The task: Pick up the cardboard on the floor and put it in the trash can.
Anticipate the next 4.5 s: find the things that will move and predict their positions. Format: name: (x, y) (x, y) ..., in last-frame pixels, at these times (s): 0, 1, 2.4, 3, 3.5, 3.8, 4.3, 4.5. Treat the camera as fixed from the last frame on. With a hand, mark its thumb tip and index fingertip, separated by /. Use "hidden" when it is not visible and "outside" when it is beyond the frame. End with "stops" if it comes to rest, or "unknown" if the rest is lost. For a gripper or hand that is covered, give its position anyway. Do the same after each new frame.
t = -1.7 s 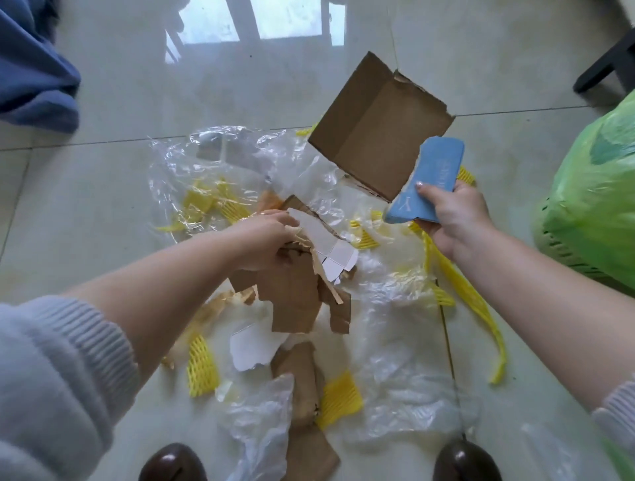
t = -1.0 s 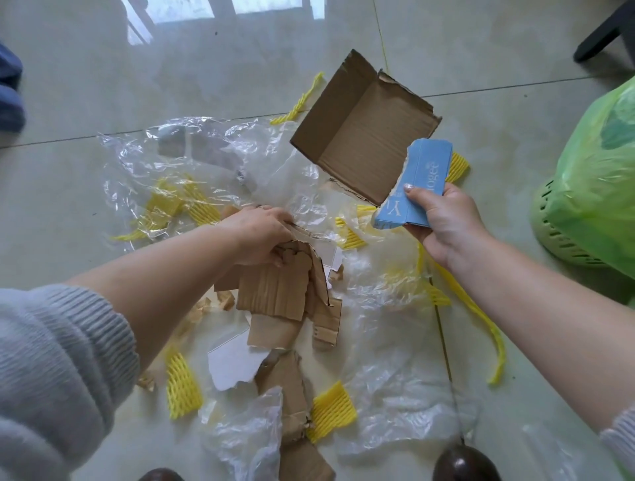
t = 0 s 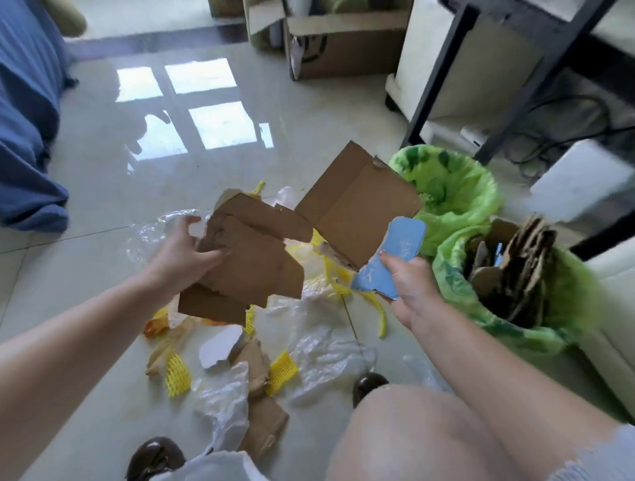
torn cardboard box with blue flap: (362, 213) outside (571, 250) (554, 251) (551, 253) (563, 247) (576, 256) (576, 256)
bunch of brown cardboard scraps: (246, 258) outside (555, 235) (552, 236) (540, 238) (551, 235) (553, 252) (553, 252)
left hand: (231, 248)/(210, 219) (582, 235)/(578, 223) (517, 269)/(516, 240) (511, 274)/(512, 254) (514, 281)/(510, 254) (535, 284)/(515, 250) (428, 271)/(412, 245) (354, 284)/(342, 261)
right hand: (377, 252)/(381, 251) outside (543, 262)/(533, 261) (532, 270)/(529, 262) (525, 282)/(519, 280) (520, 263)/(526, 267) (539, 251)/(557, 226) (450, 262)/(453, 241)

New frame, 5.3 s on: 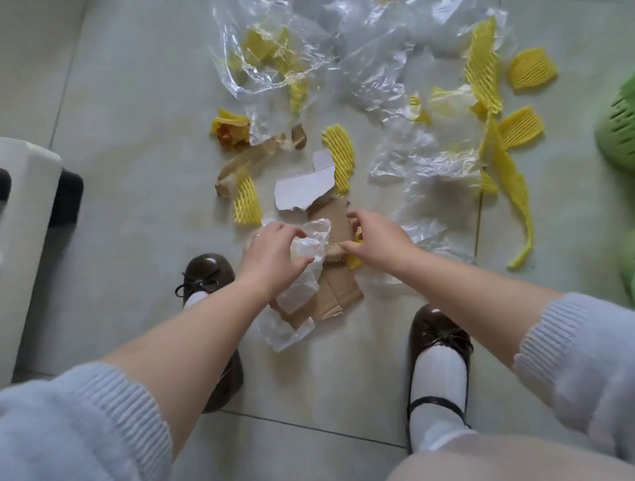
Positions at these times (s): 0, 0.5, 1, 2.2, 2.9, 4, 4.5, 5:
white cardboard scrap: (305, 186) (313, 182) (300, 166) (228, 190) (188, 196) (244, 143) (261, 151) (278, 61)
small brown cardboard piece: (332, 223) (326, 223) (349, 187) (342, 305) (344, 244) (359, 167) (359, 172) (440, 165)
creased brown cardboard piece: (327, 293) (327, 293) (327, 293) (307, 293) (299, 190) (347, 116) (350, 119) (485, 86)
brown tape strip: (253, 161) (253, 161) (253, 161) (253, 161) (253, 161) (277, 137) (294, 158) (360, 46)
left hand: (312, 251)/(304, 232) (302, 193)/(297, 164) (298, 168)/(290, 166) (219, 190)/(221, 185) (184, 193)/(189, 192) (247, 145)/(237, 149) (252, 151)/(247, 145) (280, 60)/(285, 52)
right hand: (340, 242)/(347, 210) (326, 229)/(343, 181) (357, 180)/(362, 195) (332, 292)/(336, 284) (339, 232)/(318, 218) (361, 149)/(353, 149) (365, 154)/(359, 152) (463, 151)/(469, 135)

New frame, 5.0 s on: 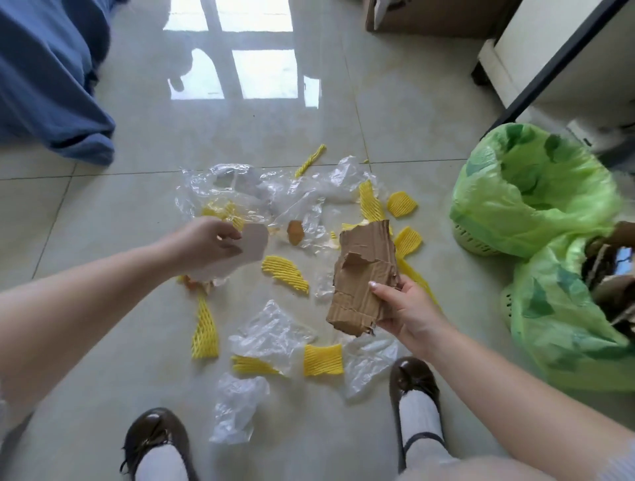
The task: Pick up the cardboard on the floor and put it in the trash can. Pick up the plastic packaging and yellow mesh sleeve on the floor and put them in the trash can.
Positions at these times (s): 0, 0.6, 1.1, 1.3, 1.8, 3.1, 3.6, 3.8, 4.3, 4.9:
white cardboard scrap: (238, 250) outside outside outside outside outside hidden hidden hidden hidden
small brown cardboard piece: (357, 296) outside outside outside outside outside hidden hidden hidden hidden
creased brown cardboard piece: (367, 248) outside outside outside outside outside hidden hidden hidden hidden
brown tape strip: (290, 233) outside outside outside hidden outside hidden hidden hidden hidden
small clear plastic scrap: hidden hidden (536, 410) (536, 410) (536, 410) (536, 410) (504, 401) (483, 395) (453, 349) (397, 303)
clear plastic wrapper: (369, 359) (369, 359) (369, 359) (369, 359) (369, 359) (369, 359) (369, 359) (369, 359) (387, 336) (264, 274)
left hand: (239, 248)/(241, 240) outside outside outside outside (553, 301)/(561, 288) (397, 335)/(396, 317) (371, 372)/(402, 333) (375, 343)/(384, 347) (275, 266)/(271, 267)
right hand: (368, 286)/(368, 276) outside outside outside outside (596, 434)/(593, 415) (517, 415)/(508, 387) (491, 382)/(479, 380) (462, 333)/(445, 329) (395, 285)/(395, 277)

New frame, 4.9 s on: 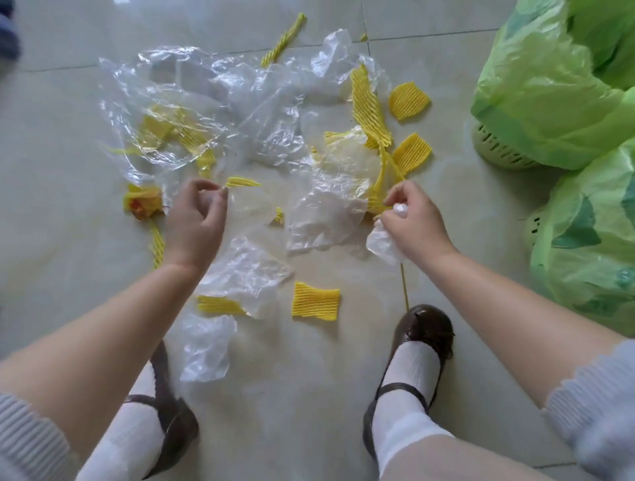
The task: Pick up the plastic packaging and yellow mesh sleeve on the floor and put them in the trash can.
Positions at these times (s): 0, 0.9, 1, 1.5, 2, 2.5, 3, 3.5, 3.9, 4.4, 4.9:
small clear plastic scrap: (385, 236) (345, 193) (348, 188) (378, 195) (595, 83) outside outside hidden hidden hidden hidden
clear plastic wrapper: (208, 201) (225, 251) (207, 248) (133, 208) outside outside outside outside outside hidden hidden
crumpled white plastic wrapper: (243, 273) (257, 267) (254, 256) (267, 254) (267, 254) (267, 254) (267, 254) (267, 254) (267, 254) (267, 254) (298, 239)
wide yellow mesh sleeve: (368, 109) (368, 109) (368, 109) (368, 109) (368, 109) (368, 109) (368, 109) (368, 109) (368, 109) (368, 109) (376, 174)
left hand: (221, 191)/(218, 192) (241, 258)/(231, 266) (232, 248)/(213, 261) (177, 186)/(158, 202) (338, 9)/(320, 18) outside (603, 37)/(614, 37) outside (338, 122)/(343, 108) (267, 275)/(297, 218) (258, 232)/(281, 229)
right hand: (385, 213)/(385, 202) (332, 181)/(335, 160) (332, 176)/(338, 161) (393, 154)/(398, 155) outside outside outside/(625, 47) outside (429, 131)/(423, 108) (360, 242)/(338, 202) (351, 225)/(344, 218)

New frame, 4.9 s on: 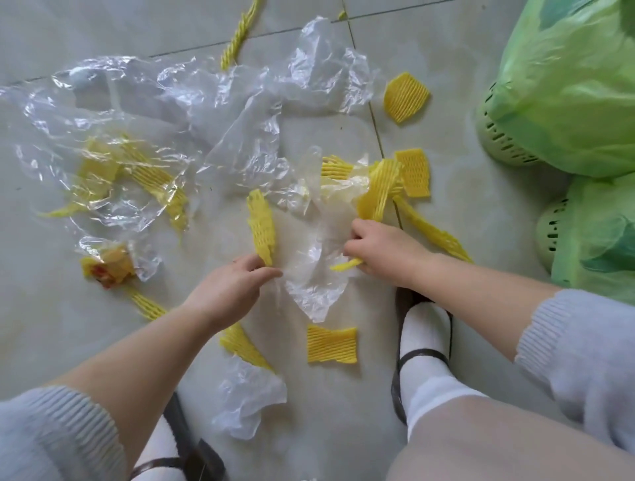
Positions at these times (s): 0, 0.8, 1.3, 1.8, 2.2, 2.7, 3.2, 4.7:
large clear plastic bag: (114, 144) (114, 144) (132, 139) (118, 129) (134, 159) (150, 159) (243, 100) (609, 62)
clear plastic film with yellow mesh scrap: (342, 183) (325, 182) (350, 163) (353, 122) (328, 123) (329, 114) outside outside
crumpled clear plastic piece: (329, 67) (329, 67) (329, 67) (329, 67) (306, 60) (307, 77) outside hidden
wide yellow mesh sleeve: (378, 190) (372, 179) (374, 167) (377, 155) stops
left hand: (255, 281)/(280, 271) (256, 173)/(262, 121) (255, 148)/(239, 145) (210, 57)/(208, 50) (163, 113)/(154, 55) (167, 54)/(144, 71) outside (603, 62)/outside
right hand: (359, 256)/(350, 248) (342, 223)/(315, 179) (341, 172)/(364, 175) (383, 79)/(374, 85) (323, 95)/(338, 76) (334, 67)/(339, 57) outside outside

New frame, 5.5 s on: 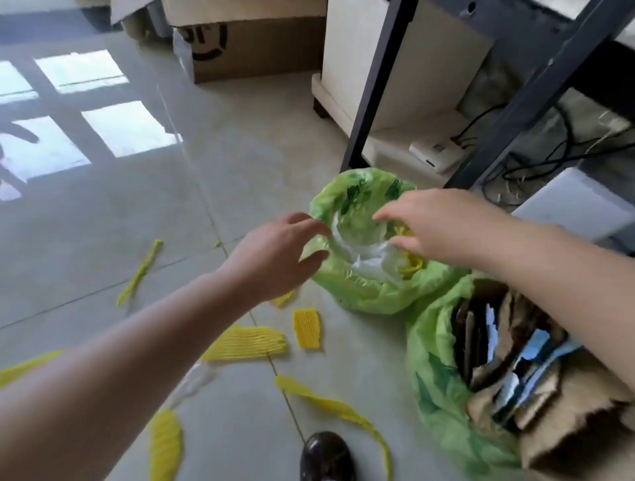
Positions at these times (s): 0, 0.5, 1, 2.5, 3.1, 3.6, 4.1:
long yellow mesh strip: (337, 409) (337, 409) (312, 416) (232, 303) (222, 401) (212, 420) (220, 342)
wide yellow mesh sleeve: (246, 343) (246, 343) (244, 344) (38, 381) (18, 450) (16, 457) (83, 337)
rounded yellow mesh piece: (283, 298) (283, 298) (283, 298) (240, 302) (175, 458) (166, 461) (237, 332)
rectangular yellow mesh piece: (308, 328) (308, 328) (308, 328) (236, 300) (164, 463) (150, 466) (218, 335)
forked yellow mesh sleeve: (20, 433) (20, 433) (20, 433) (21, 395) outside outside (50, 416)
oval yellow mesh sleeve: (165, 444) (165, 444) (165, 444) (165, 444) (165, 444) outside (184, 365)
narrow clear plastic scrap: (189, 385) (189, 385) (189, 385) (189, 385) (160, 428) (160, 443) (239, 275)
left hand: (330, 251)/(336, 228) (190, 428)/(196, 377) (228, 359)/(258, 341) (67, 392)/(67, 351) (33, 465)/(47, 443) (27, 477)/(48, 456) (75, 351)/(100, 327)
right hand: (384, 242)/(370, 218) (323, 424)/(313, 381) (337, 407)/(325, 398) (236, 305)/(236, 292) outside/(169, 452) (164, 462)/(145, 456) (212, 361)/(206, 338)

